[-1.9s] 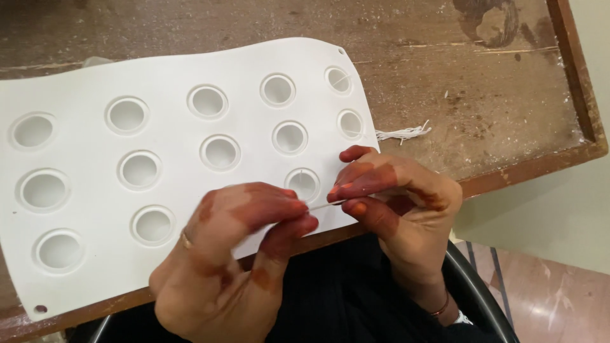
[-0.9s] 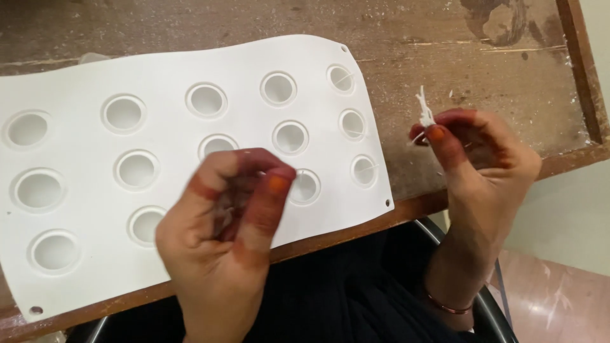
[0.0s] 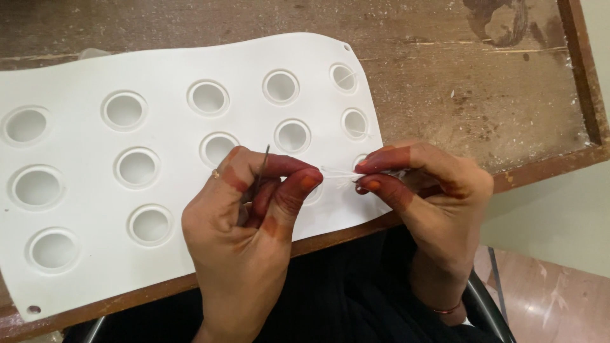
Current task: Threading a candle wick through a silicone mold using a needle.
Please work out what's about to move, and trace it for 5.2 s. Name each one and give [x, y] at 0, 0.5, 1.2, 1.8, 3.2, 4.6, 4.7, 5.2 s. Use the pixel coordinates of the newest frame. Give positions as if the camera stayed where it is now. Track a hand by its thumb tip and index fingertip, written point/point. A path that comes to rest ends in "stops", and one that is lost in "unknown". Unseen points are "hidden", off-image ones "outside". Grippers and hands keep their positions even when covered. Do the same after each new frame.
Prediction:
long metal needle: [257, 181] [227, 168] [276, 182] [309, 161] [344, 170] hidden hidden [313, 163]
bundle of white wicks: [351, 176] [422, 118] [430, 117] stops
single white wick: [329, 172] [311, 162] [338, 172] [375, 162] [362, 158] hidden hidden [357, 168]
left hand: [314, 172]/[305, 173] [290, 153]/[280, 158] [338, 173]/[316, 173] [310, 162]/[328, 171] [344, 180]/[346, 171] [341, 176]/[329, 172] [336, 175]/[327, 173] [306, 173]/[329, 172]
right hand: [365, 178]/[369, 161] [433, 126]/[434, 115] [334, 179]/[355, 155] [382, 157]/[388, 150] [370, 161]/[370, 156] [348, 179]/[362, 166] [345, 182]/[360, 166] [363, 168]/[366, 163]

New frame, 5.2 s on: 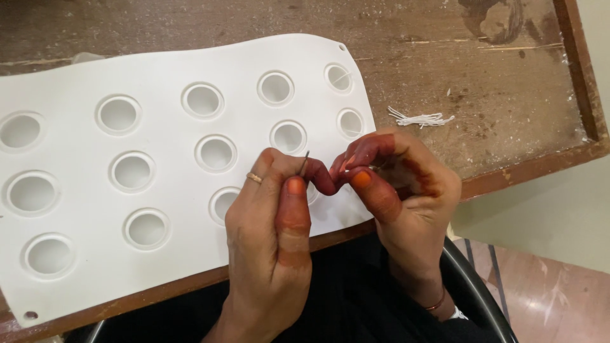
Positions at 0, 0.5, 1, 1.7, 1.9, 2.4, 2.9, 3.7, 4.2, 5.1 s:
long metal needle: [303, 167] [331, 174] [335, 176] [334, 177] [335, 178] [327, 185] [334, 181] [314, 172] [320, 187] [314, 194]
single white wick: [348, 171] [356, 179] [353, 183] [350, 184] [350, 185] [354, 179] [359, 174] [347, 172] hidden hidden
left hand: [296, 177]/[319, 175] [332, 187]/[327, 166] [332, 188]/[328, 173] [332, 187]/[329, 174] [333, 188]/[330, 175] [323, 189]/[315, 176] [323, 185]/[317, 177] [296, 179]/[304, 168] [301, 190]/[310, 184] [298, 197]/[307, 188]
right hand: [354, 170]/[358, 165] [358, 162]/[361, 154] [360, 161]/[360, 155] [357, 165]/[358, 159] [355, 168]/[357, 161] [351, 179]/[350, 164] [375, 160]/[361, 163] [356, 190]/[368, 183] [331, 170]/[345, 171] [327, 172]/[338, 175]

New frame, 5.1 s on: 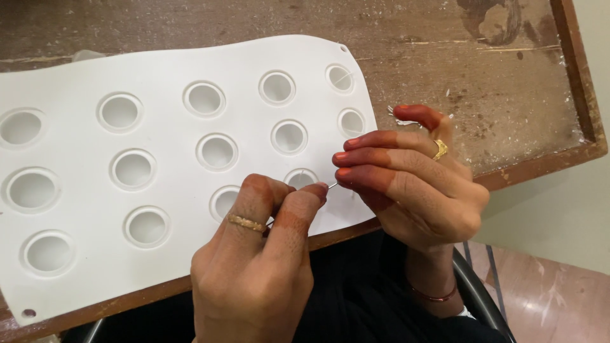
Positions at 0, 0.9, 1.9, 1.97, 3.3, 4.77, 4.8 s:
white silicone mold: [202, 154] [202, 154] [206, 149] [203, 147] [188, 131] hidden hidden
long metal needle: [319, 192] [440, 117] [459, 114] [463, 111] [366, 160] stops
single white wick: hidden [447, 139] [439, 151] [438, 151] hidden [411, 165] [410, 164]
left hand: [303, 195]/[313, 187] [327, 254]/[289, 137] [300, 166]/[314, 131] [298, 153]/[305, 126] [237, 156]/[213, 111] unknown
right hand: [333, 170]/[345, 174] [480, 142]/[485, 141] [488, 138]/[487, 137] [487, 141]/[487, 143] [426, 191]/[440, 167] [433, 160]/[436, 151] [435, 161]/[437, 152]

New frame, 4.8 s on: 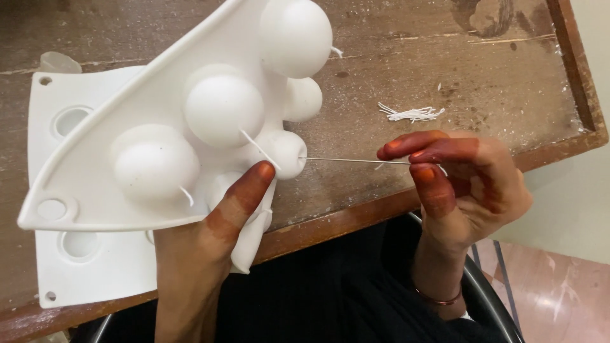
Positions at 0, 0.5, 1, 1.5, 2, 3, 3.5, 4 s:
white silicone mold: hidden hidden [190, 153] [199, 154] [206, 153] [243, 172] [241, 171] [231, 166]
long metal needle: [360, 161] [351, 166] [344, 162] [344, 168] [347, 154] [289, 161] hidden hidden
single white wick: [405, 164] [436, 180] [435, 177] [416, 185] [414, 166] hidden hidden hidden
right hand: [429, 160]/[431, 152] [420, 164]/[436, 160] [413, 159]/[432, 157] [390, 165]/[411, 171] [394, 152]/[407, 157] [390, 154]/[396, 159] [380, 158]/[377, 129] [399, 156]/[398, 141]

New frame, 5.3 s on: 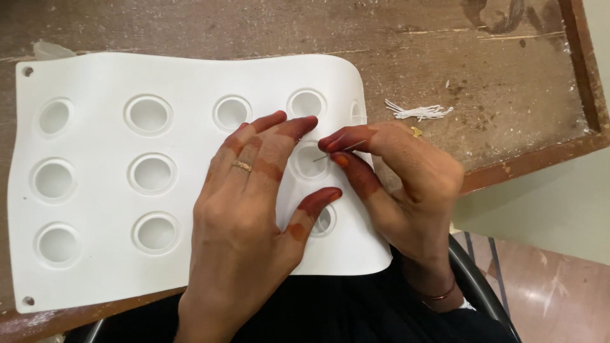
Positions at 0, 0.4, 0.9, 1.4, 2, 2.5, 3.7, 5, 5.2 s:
white silicone mold: [210, 171] [205, 176] [210, 173] [218, 170] [223, 165] [218, 162] [219, 169] stops
long metal needle: [340, 152] [345, 149] [332, 116] [409, 94] [429, 98] [422, 103] [392, 114] stops
single white wick: hidden hidden [309, 134] [317, 148] hidden hidden hidden [311, 158] [312, 157]
left hand: [334, 194]/[302, 122] [338, 195]/[314, 123] [331, 168]/[298, 95] [315, 161]/[305, 125] [292, 162]/[295, 160] [293, 154]/[300, 163] [306, 153]/[300, 126] [312, 163]/[312, 147] [310, 158]/[305, 146]
right hand: [337, 155]/[338, 138] [344, 148]/[347, 140] [331, 116]/[334, 104] [411, 93]/[413, 85] [437, 94]/[434, 99] [427, 102]/[424, 104] [402, 110]/[395, 111] stops

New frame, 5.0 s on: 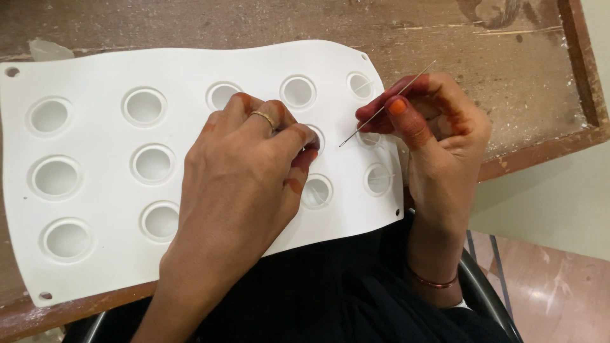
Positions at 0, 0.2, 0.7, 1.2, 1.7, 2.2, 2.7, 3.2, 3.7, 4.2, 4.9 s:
long metal needle: [387, 104] [387, 104] [388, 104] [396, 98] [358, 132] [288, 106] [260, 120] [301, 132] [291, 145] [255, 124] [279, 144]
bundle of white wicks: hidden hidden hidden hidden hidden [420, 108] [415, 101] [371, 153] [358, 157] [414, 132] hidden
single white wick: hidden hidden hidden hidden hidden hidden hidden hidden [340, 157] [334, 136] [339, 160]
left hand: [308, 155]/[308, 139] [306, 150]/[301, 138] [296, 140]/[295, 130] [282, 125]/[277, 112] [338, 182]/[317, 141] [273, 151]/[266, 141] [274, 143]/[257, 122] [321, 132]/[309, 129] [332, 153]/[313, 142] [295, 135]/[283, 129] [314, 151]/[301, 141]
right hand: [395, 101]/[391, 101] [397, 100]/[391, 99] [398, 100]/[393, 98] [412, 97]/[402, 94] [368, 133]/[369, 127] [412, 114]/[417, 87] [428, 109]/[430, 96] [376, 151]/[387, 135] [366, 156]/[378, 139] [429, 123]/[434, 114] [373, 152]/[387, 127]

